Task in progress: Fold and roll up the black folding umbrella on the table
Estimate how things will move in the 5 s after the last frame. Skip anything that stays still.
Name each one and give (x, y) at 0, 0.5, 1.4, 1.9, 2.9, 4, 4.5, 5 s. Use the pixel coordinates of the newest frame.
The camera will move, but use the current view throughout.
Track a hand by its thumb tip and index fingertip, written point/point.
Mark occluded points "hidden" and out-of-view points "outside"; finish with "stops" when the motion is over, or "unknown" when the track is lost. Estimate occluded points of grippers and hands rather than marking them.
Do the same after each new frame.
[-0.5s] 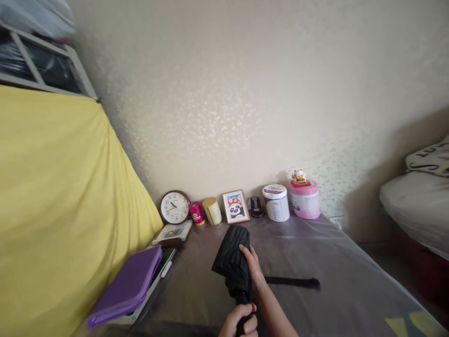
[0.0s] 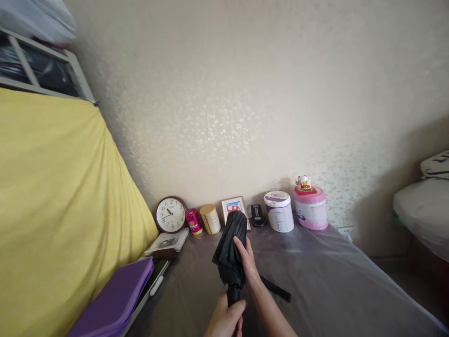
black folding umbrella: (231, 252) (236, 253) (237, 256) (235, 260) (235, 263) (233, 268) (234, 271) (231, 274)
left hand: (247, 298)/(245, 306) (237, 296)/(233, 287) (241, 299)/(233, 286) (246, 303)/(244, 297) (234, 305)/(226, 283) (235, 310)/(225, 284) (240, 312)/(240, 296) (236, 307)/(233, 287)
right hand: (237, 239)/(239, 232) (239, 243)/(241, 239) (239, 246)/(241, 240) (239, 246)/(235, 243) (235, 247)/(238, 246) (231, 250)/(236, 247) (235, 248)/(234, 248) (233, 250)/(231, 252)

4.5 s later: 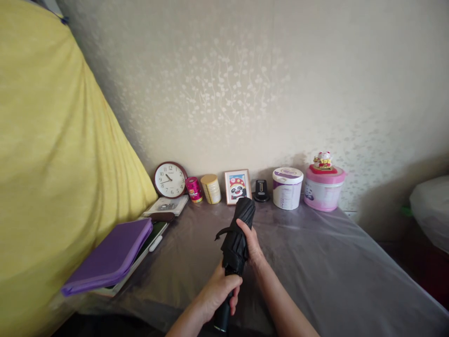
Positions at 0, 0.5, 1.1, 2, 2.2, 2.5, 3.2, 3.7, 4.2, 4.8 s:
black folding umbrella: (236, 242) (233, 244) (228, 241) (223, 252) (222, 252) (222, 253) (222, 253) (222, 253) (220, 251) (217, 253)
left hand: (240, 279)/(241, 264) (238, 275)/(234, 255) (215, 274)/(214, 244) (210, 286)/(211, 250) (209, 286)/(211, 251) (208, 286)/(209, 251) (207, 287)/(212, 252) (212, 287)/(208, 252) (210, 289)/(208, 253) (210, 289)/(211, 255)
right hand: (240, 220)/(238, 220) (238, 222)/(235, 223) (226, 228)/(241, 219) (226, 244)/(226, 243) (228, 243)/(229, 242) (229, 244)/(229, 243) (225, 245)/(227, 244) (227, 236)/(225, 238) (225, 234)/(225, 238) (221, 242)/(219, 237)

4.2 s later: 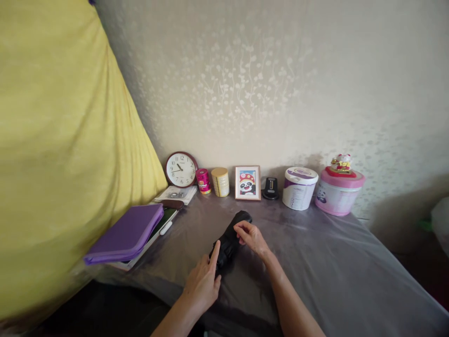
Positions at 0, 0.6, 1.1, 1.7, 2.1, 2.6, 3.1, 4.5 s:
left hand: (217, 276)/(217, 243) (218, 276)/(220, 245) (218, 276)/(220, 245) (218, 276)/(220, 246) (218, 276)/(221, 245) (218, 276)/(222, 246) (213, 274)/(221, 245) (205, 265)/(212, 235)
right hand: (235, 227)/(235, 231) (231, 233)/(228, 229) (230, 235)/(227, 227) (230, 234)/(226, 229) (230, 234)/(228, 233) (234, 231)/(236, 237) (229, 238)/(229, 235) (249, 235)/(250, 245)

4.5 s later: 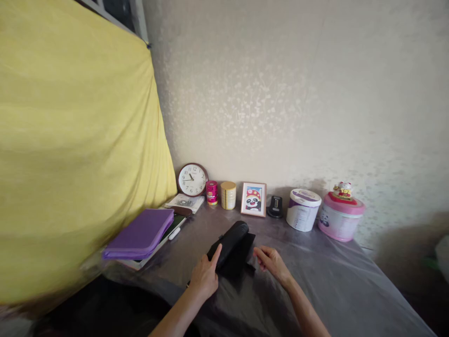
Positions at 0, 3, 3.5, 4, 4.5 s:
black folding umbrella: (230, 249) (251, 256) (252, 271) (255, 275) (252, 281)
left hand: (210, 274)/(219, 245) (233, 282)/(232, 283) (235, 291)/(232, 270) (234, 298)/(231, 270) (231, 299)/(229, 266)

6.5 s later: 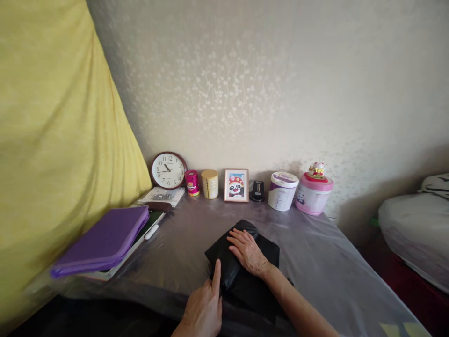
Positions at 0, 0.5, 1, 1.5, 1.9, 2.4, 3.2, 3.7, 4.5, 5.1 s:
black folding umbrella: (234, 262) (235, 260) (236, 259) (232, 255) (231, 256) (229, 257) (229, 260) (228, 252) (228, 256) (227, 256)
left hand: (216, 298)/(217, 261) (217, 297)/(216, 263) (216, 292)/(213, 262) (213, 286)/(207, 260) (213, 286)/(207, 259) (215, 289)/(209, 263) (215, 292)/(215, 256) (213, 286)/(215, 259) (213, 286)/(210, 261) (213, 285)/(209, 263)
right hand: (232, 247)/(227, 239) (243, 224)/(239, 226) (247, 230)/(243, 228) (272, 262)/(260, 253) (260, 254)/(250, 250) (225, 231)/(219, 228) (215, 237)/(212, 238) (219, 247)/(213, 244) (229, 220)/(227, 221) (219, 245)/(214, 246)

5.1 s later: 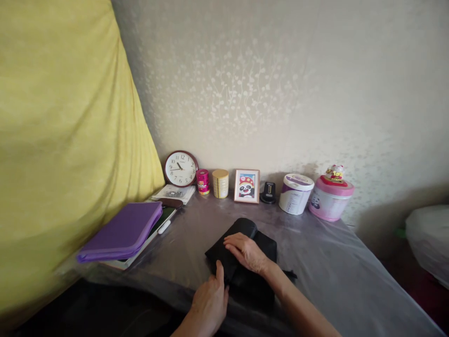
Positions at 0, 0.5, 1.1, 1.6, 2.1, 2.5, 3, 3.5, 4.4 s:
left hand: (223, 284)/(219, 262) (224, 281)/(216, 262) (223, 280)/(216, 261) (224, 284)/(218, 262) (223, 285)/(215, 253) (223, 291)/(228, 260) (222, 286)/(224, 259) (223, 287)/(220, 261) (223, 284)/(218, 264)
right hand: (230, 246)/(225, 246) (282, 267)/(268, 256) (259, 245)/(252, 241) (228, 228)/(224, 226) (223, 234)/(221, 234) (220, 233)/(219, 234) (235, 254)/(227, 249) (237, 225)/(233, 220) (247, 244)/(240, 243)

